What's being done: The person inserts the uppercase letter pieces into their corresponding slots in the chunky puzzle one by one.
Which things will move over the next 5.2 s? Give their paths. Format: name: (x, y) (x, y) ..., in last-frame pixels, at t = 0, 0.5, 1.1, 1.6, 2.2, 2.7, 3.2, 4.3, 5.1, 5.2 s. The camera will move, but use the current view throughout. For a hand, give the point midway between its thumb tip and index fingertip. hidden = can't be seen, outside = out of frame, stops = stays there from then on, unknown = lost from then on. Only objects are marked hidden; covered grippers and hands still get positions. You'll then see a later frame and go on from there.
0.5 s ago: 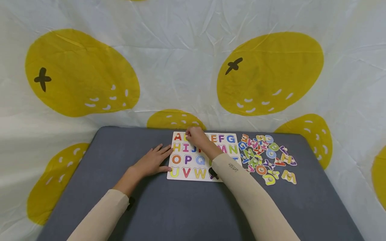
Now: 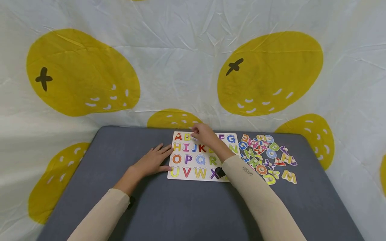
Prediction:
light blue letter C piece: (269, 139) (269, 139) (269, 139) (269, 138) (269, 138) (270, 138) (262, 139) (225, 142) (203, 138) (200, 138)
right hand: (195, 134) (214, 133) (247, 139) (271, 138) (274, 140) (274, 138) (267, 140) (231, 144) (206, 139) (204, 139)

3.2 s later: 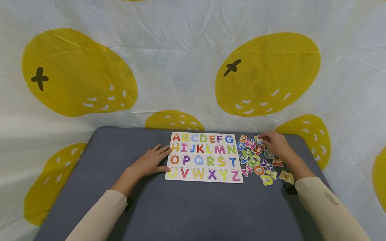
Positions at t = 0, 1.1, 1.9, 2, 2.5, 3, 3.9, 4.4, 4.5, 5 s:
light blue letter C piece: (260, 140) (223, 143) (201, 139) (198, 139) (193, 137) stops
right hand: (265, 140) (228, 145) (204, 140) (202, 139) (198, 139) (197, 138) (215, 138) (242, 139) (247, 140) (272, 144)

